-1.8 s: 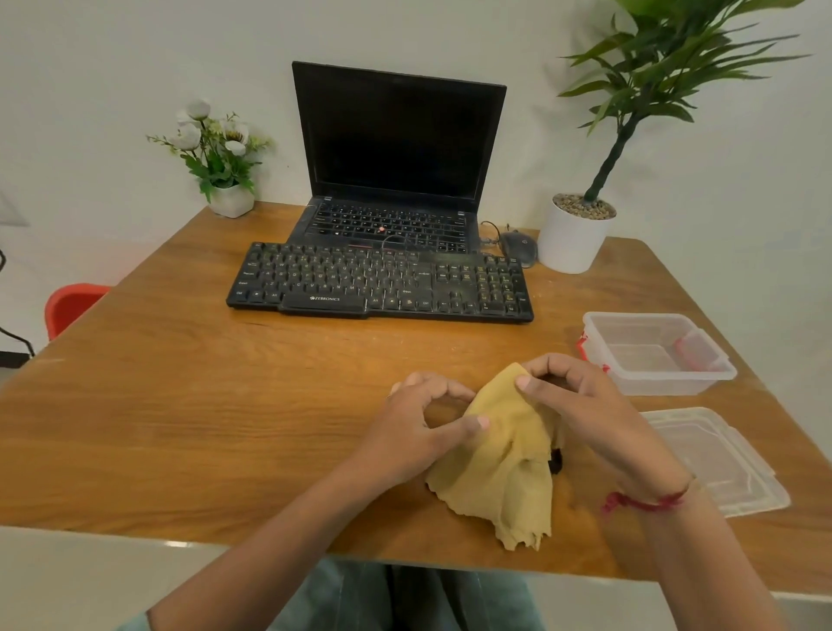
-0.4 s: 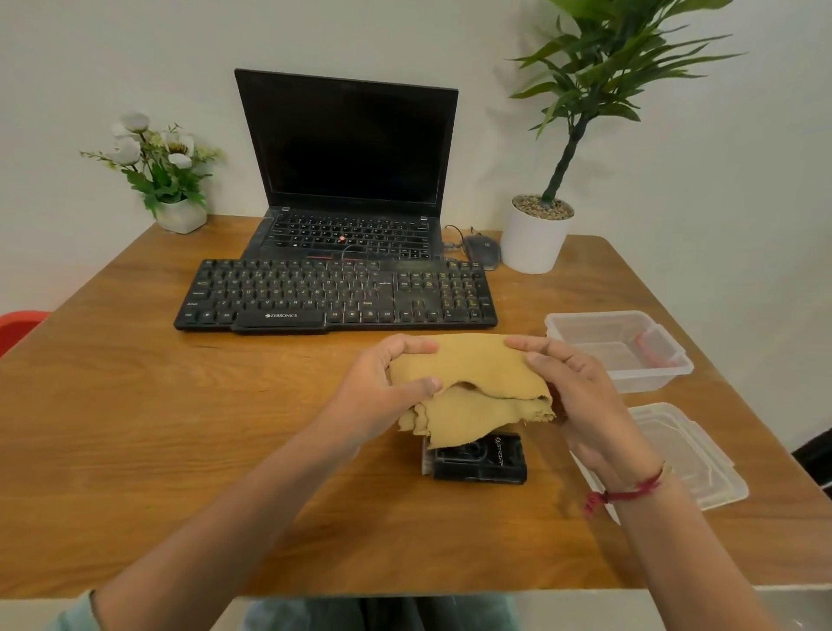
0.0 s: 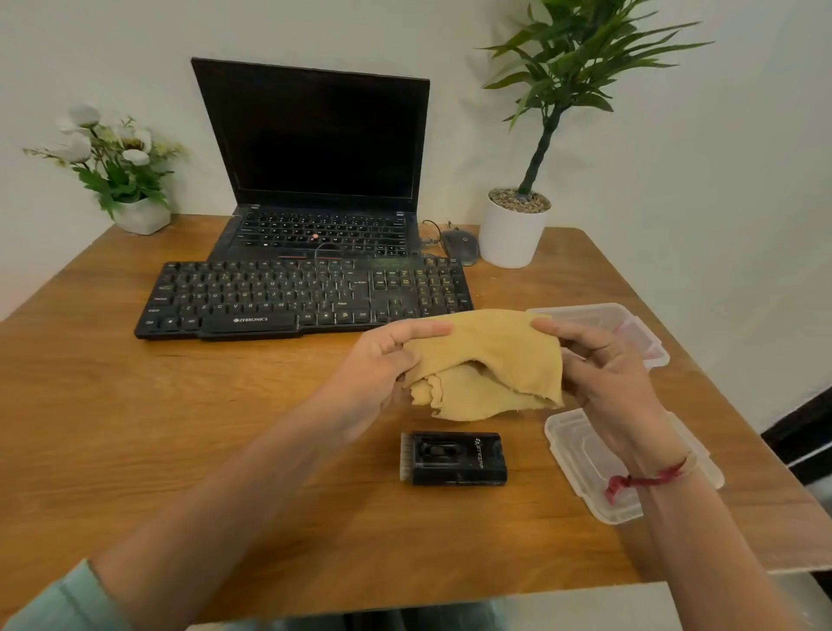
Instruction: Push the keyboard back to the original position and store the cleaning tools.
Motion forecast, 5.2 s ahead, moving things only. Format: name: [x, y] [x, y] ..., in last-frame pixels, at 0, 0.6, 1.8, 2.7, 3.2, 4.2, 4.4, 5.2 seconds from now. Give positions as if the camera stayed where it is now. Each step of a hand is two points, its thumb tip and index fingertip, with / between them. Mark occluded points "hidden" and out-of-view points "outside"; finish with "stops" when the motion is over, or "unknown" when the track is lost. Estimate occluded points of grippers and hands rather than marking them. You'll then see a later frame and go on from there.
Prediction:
yellow cleaning cloth: [485, 363] [588, 298] [600, 341] [593, 352] [582, 342] [588, 351] stops
black cleaning brush: [454, 458] [454, 458] [454, 458] [454, 458] [454, 458] [453, 439] [461, 431] [572, 315]
left hand: [418, 353]/[455, 335] [542, 306]/[527, 231] [570, 356]/[567, 337] [566, 348]/[560, 340] [585, 342]/[569, 328] [460, 472]/[445, 421] [465, 466]/[449, 414] [557, 346]/[549, 295]
right hand: [546, 343]/[535, 320] [630, 297]/[629, 275] [601, 341]/[602, 320] [599, 334]/[579, 331] [583, 353]/[571, 323] [431, 437]/[436, 424] [445, 429]/[438, 417] [608, 307]/[598, 296]

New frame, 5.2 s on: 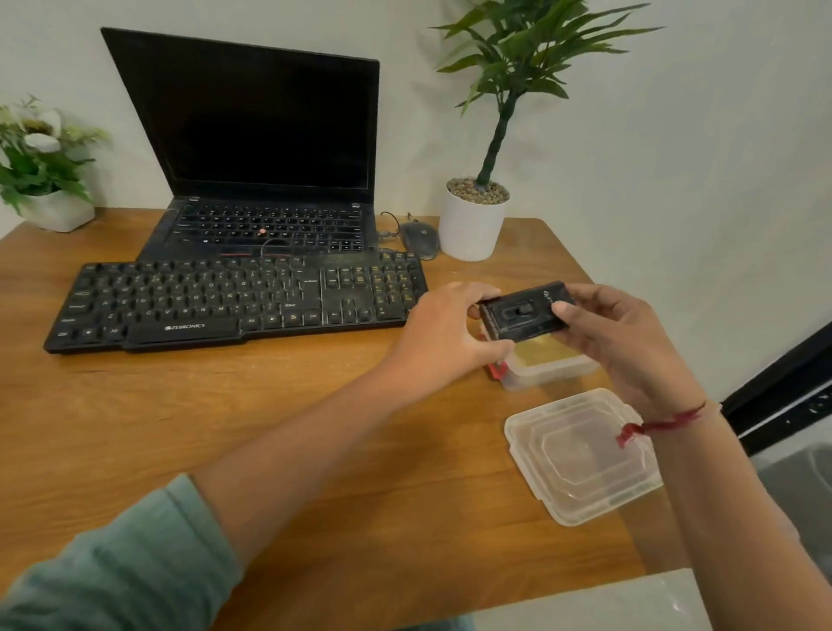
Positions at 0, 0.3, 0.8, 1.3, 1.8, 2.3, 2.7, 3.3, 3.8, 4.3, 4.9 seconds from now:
black cleaning brush: [526, 312] [553, 314] [547, 336] stops
clear plastic lid: [589, 453] [589, 453] [589, 453] [589, 453] [593, 454] [563, 314] [551, 323] [552, 331] [549, 335] stops
left hand: [513, 345]/[504, 291] [553, 336]/[532, 311] [538, 353]/[521, 322] [544, 459]/[545, 428] [545, 482]/[539, 471] [506, 303]/[508, 299] [501, 314]/[493, 315] [497, 314]/[490, 317] [495, 319]/[489, 315] [497, 322]/[484, 325] [503, 342]/[464, 315]
right hand: [562, 304]/[554, 291] [578, 304]/[572, 301] [568, 330]/[565, 336] [631, 378]/[624, 377] [618, 412]/[612, 411] [609, 318]/[609, 306] [598, 317]/[593, 311] [611, 312]/[592, 331] [588, 331]/[589, 326] [603, 325]/[596, 309] [598, 328]/[593, 314]

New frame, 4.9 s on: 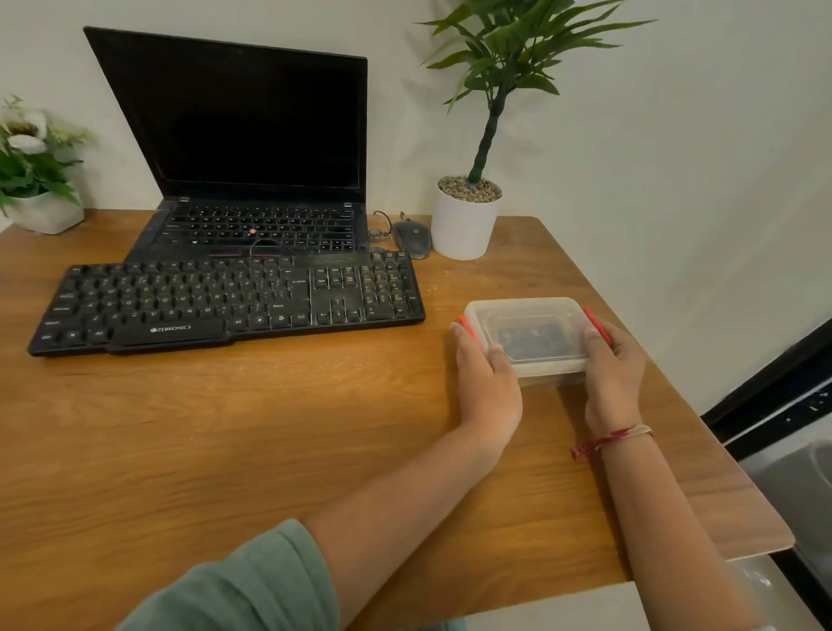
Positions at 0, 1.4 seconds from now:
clear plastic lid: [534, 334] [518, 260]
clear plastic box with red latches: [534, 347] [518, 274]
left hand: [492, 341]/[453, 315] [501, 324]/[495, 265]
right hand: [589, 327]/[585, 313] [510, 272]/[519, 262]

